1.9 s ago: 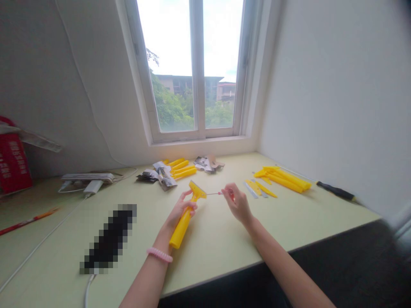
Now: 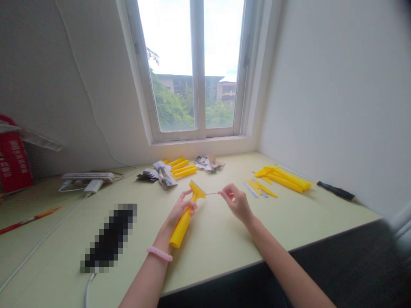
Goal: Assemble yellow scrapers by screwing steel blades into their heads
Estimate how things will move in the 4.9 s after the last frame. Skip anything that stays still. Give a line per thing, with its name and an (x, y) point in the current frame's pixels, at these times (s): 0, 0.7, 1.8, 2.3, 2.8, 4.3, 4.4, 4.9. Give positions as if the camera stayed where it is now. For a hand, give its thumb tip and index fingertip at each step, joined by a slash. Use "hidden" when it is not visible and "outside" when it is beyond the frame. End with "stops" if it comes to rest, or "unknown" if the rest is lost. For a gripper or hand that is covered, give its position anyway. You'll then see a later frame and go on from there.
yellow scraper: (186, 217) (185, 217) (184, 216) (185, 216) (185, 215) (180, 212) (180, 211) (183, 213)
left hand: (196, 204)/(193, 190) (195, 204)/(192, 190) (195, 203)/(191, 189) (194, 203)/(191, 190) (194, 201)/(189, 188) (187, 196)/(180, 185) (186, 196)/(180, 185) (191, 199)/(186, 186)
right hand: (222, 193)/(224, 194) (222, 193)/(223, 194) (222, 193)/(222, 194) (222, 193)/(222, 193) (224, 190)/(222, 189) (197, 191)/(194, 190) (197, 192)/(194, 190) (204, 186)/(202, 186)

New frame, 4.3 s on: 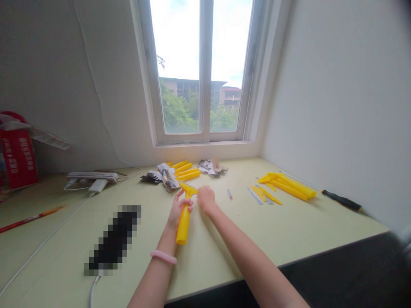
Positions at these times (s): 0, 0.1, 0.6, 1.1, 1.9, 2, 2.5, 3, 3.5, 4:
yellow scraper: (185, 215) (185, 214) (188, 216) (193, 220) stops
small clear-handled screwdriver: (231, 196) (231, 196) (231, 196) (231, 196) (231, 196) (233, 195) (246, 190) (230, 186) (226, 190) (223, 191)
left hand: (192, 199)/(184, 188) (191, 199)/(185, 188) (196, 202)/(191, 189) (203, 208)/(200, 193) stops
right hand: (200, 194)/(198, 194) (201, 195)/(198, 193) (208, 190)/(206, 190) (204, 189)/(204, 189) (214, 187)/(213, 186) (222, 191)/(223, 188) (242, 178)/(243, 179) (230, 184)/(232, 181) (226, 187)/(228, 185) (226, 187)/(228, 185)

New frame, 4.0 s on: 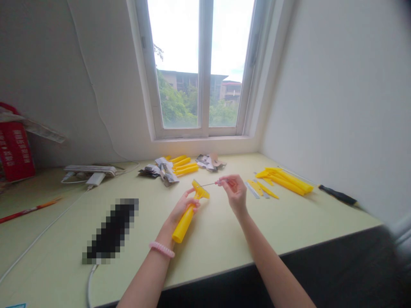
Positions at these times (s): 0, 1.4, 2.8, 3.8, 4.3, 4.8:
right hand: (223, 181)/(225, 179) (222, 184)/(220, 182) (223, 184)/(222, 184) (224, 185)/(222, 186) (221, 184)/(223, 187) (222, 183)/(225, 186)

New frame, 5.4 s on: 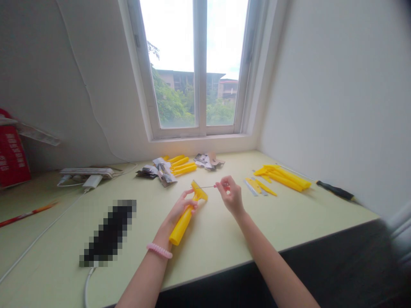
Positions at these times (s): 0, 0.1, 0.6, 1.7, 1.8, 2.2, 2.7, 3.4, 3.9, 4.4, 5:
yellow scraper: (187, 216) (187, 216) (187, 215) (187, 215) (187, 215) (187, 215) (187, 215) (186, 212) (187, 212) (190, 207) (185, 200)
small clear-handled screwdriver: (215, 186) (215, 186) (214, 186) (214, 185) (214, 185) (214, 185) (214, 184) (230, 178) (221, 189) stops
printed cardboard sleeve: hidden hidden hidden hidden hidden hidden hidden (213, 160) (213, 160) (216, 165) (221, 174)
left hand: (197, 204)/(195, 190) (197, 204)/(194, 190) (197, 203)/(194, 189) (196, 203)/(194, 189) (197, 203)/(194, 189) (197, 203)/(194, 189) (197, 203)/(194, 190) (194, 199)/(189, 186) (193, 194)/(192, 185) (193, 188)/(192, 181) (181, 186)/(185, 179)
right hand: (219, 184)/(221, 186) (218, 184)/(221, 186) (218, 184)/(219, 184) (217, 184)/(218, 184) (217, 183)/(218, 184) (217, 183)/(220, 185) (219, 183)/(219, 183) (231, 178)/(229, 178) (223, 188)/(223, 185) unknown

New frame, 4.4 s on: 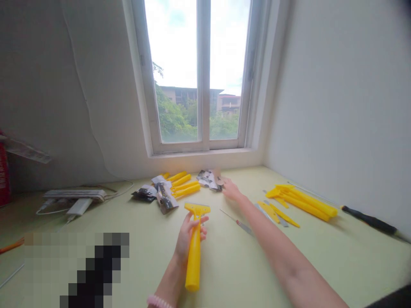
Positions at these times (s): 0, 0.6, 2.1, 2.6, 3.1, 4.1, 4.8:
yellow scraper: (195, 245) (190, 234) (203, 229) (222, 241) (225, 248) (238, 249) (223, 228)
printed cardboard sleeve: (225, 189) (235, 203) hidden (220, 239) (215, 247) (215, 240) (201, 229)
left hand: (199, 219)/(197, 208) (185, 216)/(190, 207) (191, 220)/(192, 202) (211, 231)/(212, 212) (218, 237)/(216, 225) (209, 228)/(207, 212) (199, 221)/(197, 214)

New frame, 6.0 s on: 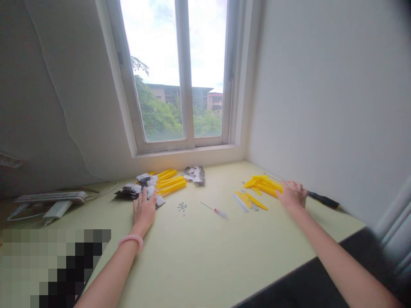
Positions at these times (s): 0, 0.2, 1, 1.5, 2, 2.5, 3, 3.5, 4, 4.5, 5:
yellow scraper: (272, 188) (274, 189) (176, 213) (181, 243) (183, 252) (184, 263) (181, 268) (173, 268) (172, 268) (171, 264) (172, 264)
steel scraper blade: (241, 203) (241, 203) (241, 203) (235, 202) (229, 201) (204, 195) (203, 199) (203, 193) (186, 208) stops
left hand: (155, 198)/(155, 190) (157, 197)/(155, 188) (169, 204)/(173, 196) (175, 211)/(179, 211) (180, 213)/(184, 215) (185, 215)/(190, 219) (186, 217)/(191, 220) (189, 219)/(194, 222) (190, 219)/(194, 218) (185, 216)/(187, 215) (184, 215)/(187, 215)
right hand: (278, 190)/(280, 184) (281, 188)/(282, 187) (200, 219)/(197, 211) (235, 197)/(235, 201) (232, 204)/(232, 205) (203, 191)/(204, 193) (203, 192)/(202, 194) (207, 189)/(204, 188) (195, 208)/(192, 201) (192, 209)/(193, 213) (191, 212)/(191, 214)

